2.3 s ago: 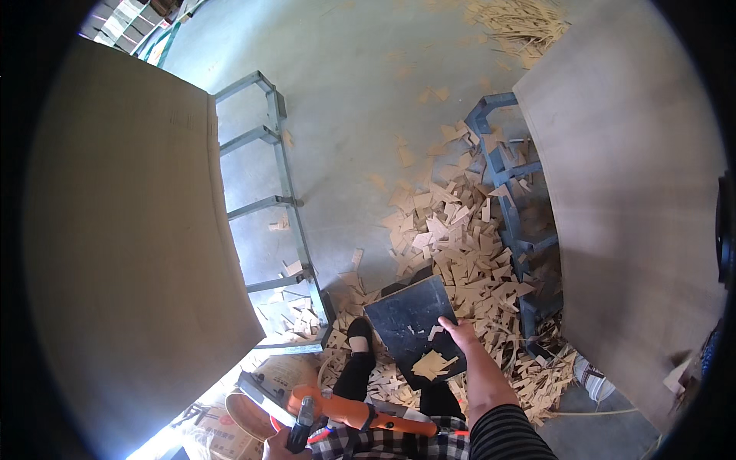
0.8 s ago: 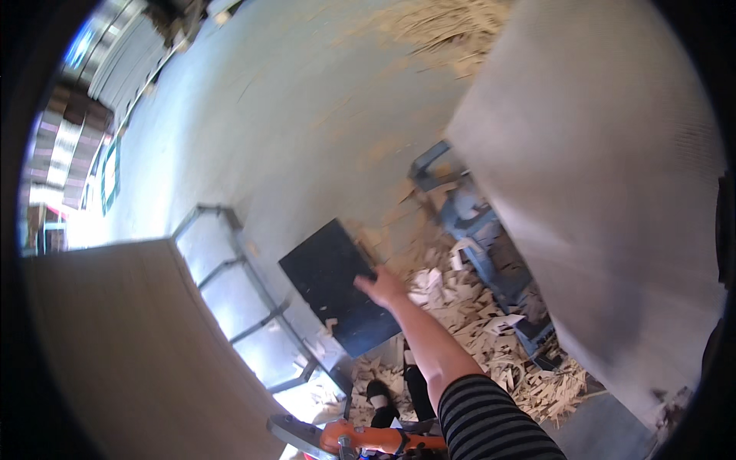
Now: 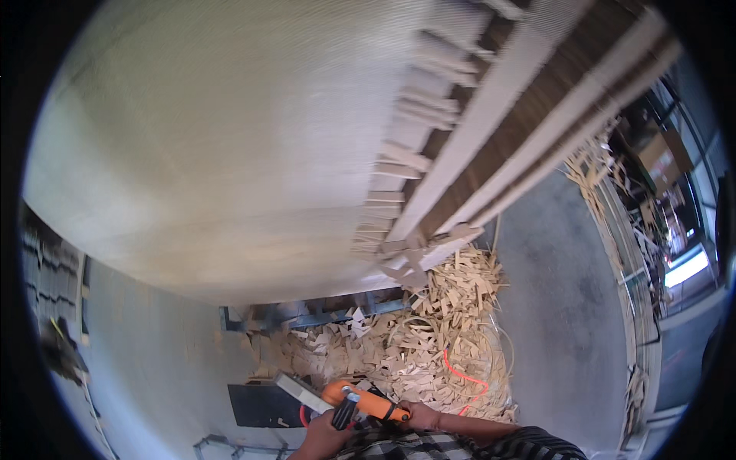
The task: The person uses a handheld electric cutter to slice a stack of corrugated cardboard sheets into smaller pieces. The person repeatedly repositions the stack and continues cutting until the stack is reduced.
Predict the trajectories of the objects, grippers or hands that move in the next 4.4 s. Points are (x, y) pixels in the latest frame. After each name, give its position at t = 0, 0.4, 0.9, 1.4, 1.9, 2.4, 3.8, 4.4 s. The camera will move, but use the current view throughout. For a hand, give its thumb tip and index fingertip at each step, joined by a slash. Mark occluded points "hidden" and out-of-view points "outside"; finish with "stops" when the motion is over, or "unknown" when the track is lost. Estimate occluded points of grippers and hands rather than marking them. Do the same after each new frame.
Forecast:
orange handheld cutter: (354, 398) (442, 370) (490, 310) (459, 307) (434, 315) (419, 316) (407, 321) (404, 323)
left hand: (357, 431)/(347, 418) (447, 411)/(445, 394) (505, 343)/(498, 326) (474, 328)/(467, 314) (444, 331)/(439, 319) (423, 329)/(420, 318) (407, 327)/(407, 317) (395, 324)/(394, 318)
right hand: (399, 428)/(398, 416) (439, 425)/(445, 416) (472, 379)/(477, 376) (449, 370)/(454, 366) (429, 371)/(435, 366) (418, 362)/(423, 358) (410, 359)/(413, 357) (410, 362)/(412, 363)

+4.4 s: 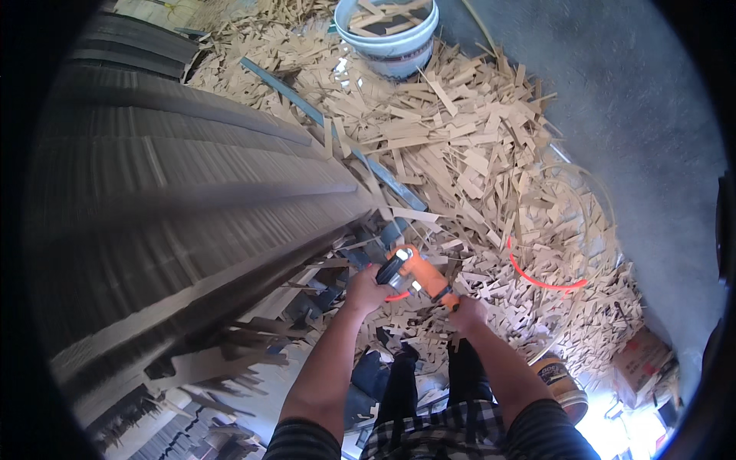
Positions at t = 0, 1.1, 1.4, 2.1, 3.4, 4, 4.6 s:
orange handheld cutter: (414, 266) (305, 430) (298, 413) (328, 366) (353, 332) (363, 318) (370, 304)
left hand: (391, 289)/(389, 276) outside outside (287, 457)/(270, 432) (325, 377)/(312, 346) (347, 347)/(329, 319) (352, 329)/(346, 300)
right hand: (454, 313)/(460, 307) (401, 449)/(414, 435) (401, 448)/(412, 439) (401, 409)/(412, 395) (403, 381)/(411, 368) (403, 367)/(412, 356) (406, 351)/(412, 341)

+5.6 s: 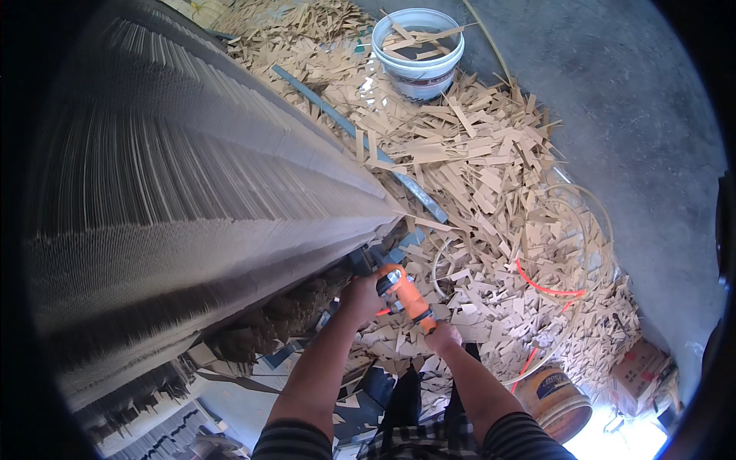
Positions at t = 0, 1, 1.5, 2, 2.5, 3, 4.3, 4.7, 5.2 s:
orange handheld cutter: (400, 286) (437, 355) (398, 438) (345, 418) (346, 399) (360, 366) (378, 325) (383, 315) (386, 305)
left hand: (382, 298)/(382, 277) (422, 369)/(416, 350) outside outside outside/(293, 435) (341, 415)/(328, 384) (355, 361)/(351, 333) (363, 346)/(360, 320) (365, 328)/(363, 308)
right hand: (429, 334)/(435, 328) (468, 401)/(477, 392) (459, 447)/(468, 438) (417, 445)/(426, 432) (409, 442)/(418, 428) (412, 412)/(421, 399) (417, 368)/(424, 357) (417, 358)/(423, 349) (420, 346)/(426, 338)

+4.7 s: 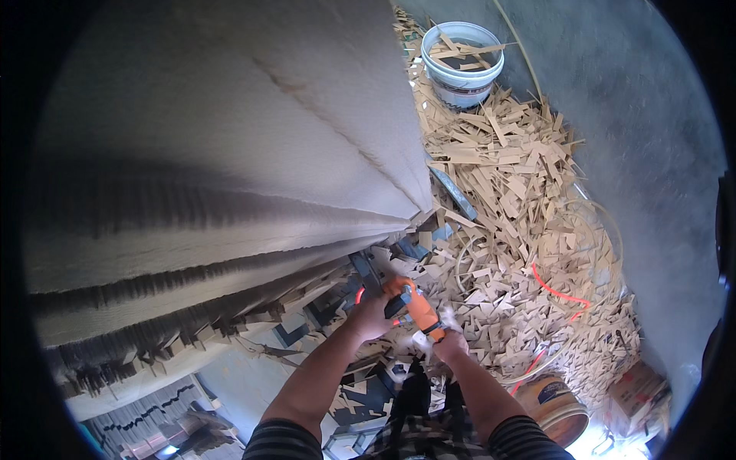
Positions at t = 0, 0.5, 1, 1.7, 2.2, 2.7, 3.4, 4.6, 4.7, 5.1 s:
orange handheld cutter: (411, 298) (412, 291) (413, 285) (432, 354) outside hidden (316, 454) outside outside outside
left hand: (392, 322)/(391, 299) (392, 308)/(392, 290) (390, 294)/(393, 277) (420, 366)/(412, 353) unknown
right hand: (436, 343)/(442, 337) (438, 334)/(443, 328) (438, 328)/(443, 325) (467, 394)/(476, 389) (472, 432)/(479, 413) unknown

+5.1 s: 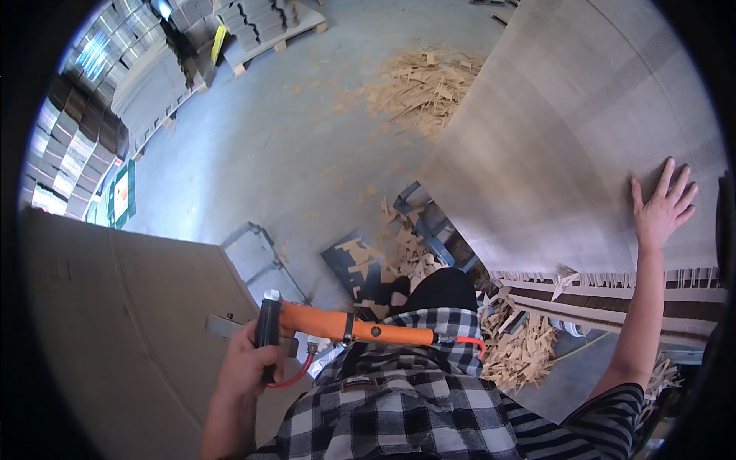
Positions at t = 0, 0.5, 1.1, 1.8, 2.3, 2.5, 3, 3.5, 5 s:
orange handheld cutter: (324, 323) (367, 222) (518, 121) (686, 293) hidden hidden hidden hidden hidden
left hand: (285, 352)/(284, 333) (339, 249)/(341, 236) (509, 131)/(505, 137) unknown
right hand: (640, 172)/(674, 157) (641, 170)/(673, 153) (533, 288)/(527, 268) (548, 409)/(545, 399) unknown

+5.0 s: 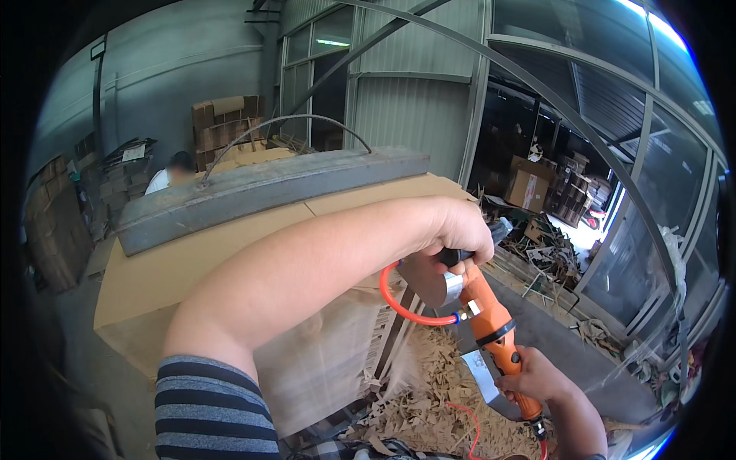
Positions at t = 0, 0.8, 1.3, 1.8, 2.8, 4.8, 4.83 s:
orange handheld cutter: (477, 297) (459, 313) (455, 324) (454, 325) (439, 352) (410, 372) (410, 371)
left hand: (481, 262)/(478, 260) (457, 288)/(456, 286) (459, 287)/(453, 294) (458, 306)/(453, 303) (437, 340)/(434, 333) (408, 372)/(408, 361) (407, 372)/(406, 360)
right hand: (497, 385)/(499, 371) (481, 391)/(481, 377) (480, 394)/(480, 380) (475, 396)/(475, 382) (451, 411)/(453, 399) (427, 419)/(430, 415) (428, 419)/(431, 415)

